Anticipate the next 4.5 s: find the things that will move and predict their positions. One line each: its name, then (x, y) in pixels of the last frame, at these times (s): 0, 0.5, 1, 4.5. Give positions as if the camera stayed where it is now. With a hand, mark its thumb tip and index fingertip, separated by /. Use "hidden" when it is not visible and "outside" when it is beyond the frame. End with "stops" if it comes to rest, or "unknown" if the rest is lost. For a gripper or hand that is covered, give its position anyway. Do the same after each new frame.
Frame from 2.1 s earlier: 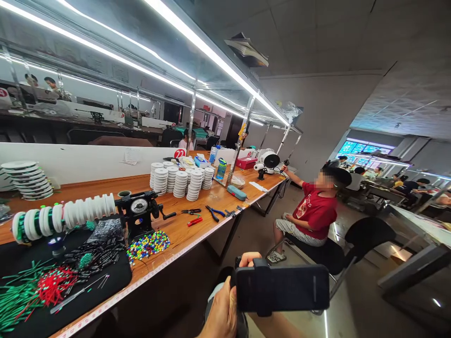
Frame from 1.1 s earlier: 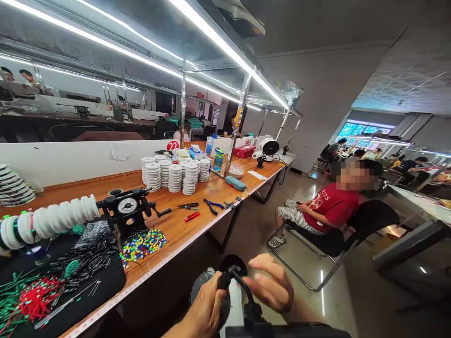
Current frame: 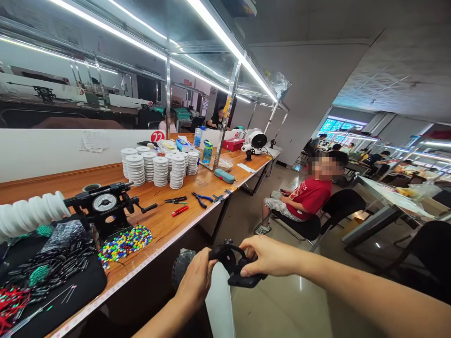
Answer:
black smartphone: (245, 276) (234, 272) (232, 272) (225, 242)
black gooseneck phone stand: (228, 255) (220, 263) (219, 288) (214, 272)
right hand: (243, 279)/(238, 262) (232, 265)/(223, 261) (227, 254)/(222, 259) (225, 274)/(233, 244)

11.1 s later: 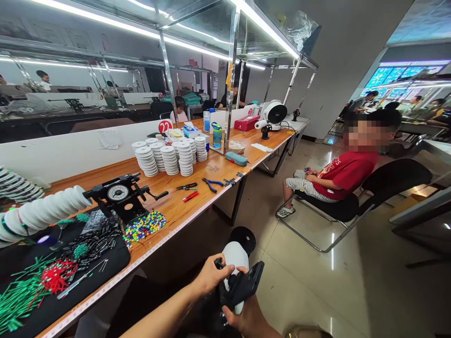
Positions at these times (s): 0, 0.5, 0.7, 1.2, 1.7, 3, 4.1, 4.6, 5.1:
black smartphone: (243, 286) (234, 301) (228, 299) (225, 289) (238, 282) hidden (223, 277) (223, 280) (220, 273)
black gooseneck phone stand: (223, 291) (219, 299) (220, 298) (221, 297) (222, 296) (226, 293) (225, 320) (224, 321) (213, 308)
left hand: (236, 266)/(223, 271) (239, 262)/(226, 267) (239, 259)/(227, 264) (232, 251)/(222, 262) (236, 256)/(224, 264) (235, 262)/(224, 270) (225, 249)/(235, 268) (214, 246)/(228, 254) (213, 258)/(219, 255)
right hand: (225, 308)/(237, 271) (239, 283)/(236, 270) (244, 275)/(229, 275) (241, 292)/(248, 256) (228, 290)/(231, 267) unknown

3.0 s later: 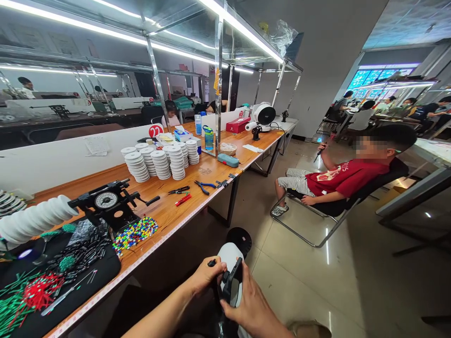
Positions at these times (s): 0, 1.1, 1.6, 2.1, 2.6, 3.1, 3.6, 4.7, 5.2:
black smartphone: hidden (218, 280) (218, 283) (215, 276) (218, 285) (218, 288) (215, 277) (210, 295) (210, 299)
black gooseneck phone stand: (221, 296) (221, 323) (219, 325) (208, 312) (206, 289) (206, 293) (206, 293) (199, 308) (199, 313)
left hand: (228, 263)/(219, 272) (219, 252)/(229, 270) (207, 250)/(223, 257) (207, 261)/(213, 258) (207, 281)/(209, 279) (210, 287)/(216, 261) (210, 273)/(215, 262) (205, 292)/(215, 271) (203, 295)/(213, 272)

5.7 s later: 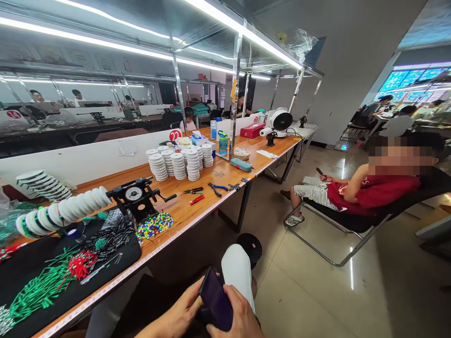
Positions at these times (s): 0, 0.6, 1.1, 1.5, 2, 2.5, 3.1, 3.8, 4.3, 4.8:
black smartphone: (216, 300) (217, 302) (212, 307) (221, 275) (222, 274) (227, 273) (241, 269) (226, 281) (225, 294) (219, 286)
black gooseneck phone stand: (202, 314) (203, 311) (199, 314) (208, 280) (210, 280) (216, 273) (221, 284) (219, 315) (213, 284) (207, 305)
left hand: (206, 296)/(214, 275) (208, 303)/(217, 275) (198, 313)/(208, 277) (218, 287)/(212, 287) (215, 281)/(211, 288) (217, 281)/(215, 283) (219, 280)/(218, 287) (219, 291)/(224, 288) (222, 290)/(225, 298) (216, 292)/(215, 301)
right hand: (214, 329)/(215, 296) (215, 336)/(214, 295) outside/(210, 294) (218, 291)/(227, 269) (220, 288)/(225, 269) (222, 294)/(227, 270) (251, 264)/(233, 259) (226, 296)/(211, 306) (244, 303)/(232, 294) (224, 317)/(228, 266)

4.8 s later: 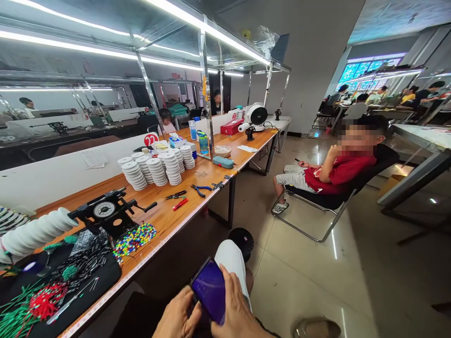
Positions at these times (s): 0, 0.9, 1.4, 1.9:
black smartphone: (210, 291) (229, 271) (237, 269) (245, 266)
black gooseneck phone stand: (197, 315) (210, 300) (221, 299) (235, 309)
left hand: (205, 299)/(205, 308) (218, 325)/(216, 286) (232, 314)/(221, 281) (231, 288)/(219, 296)
right hand: (218, 321)/(217, 268) (229, 299)/(231, 266) unknown

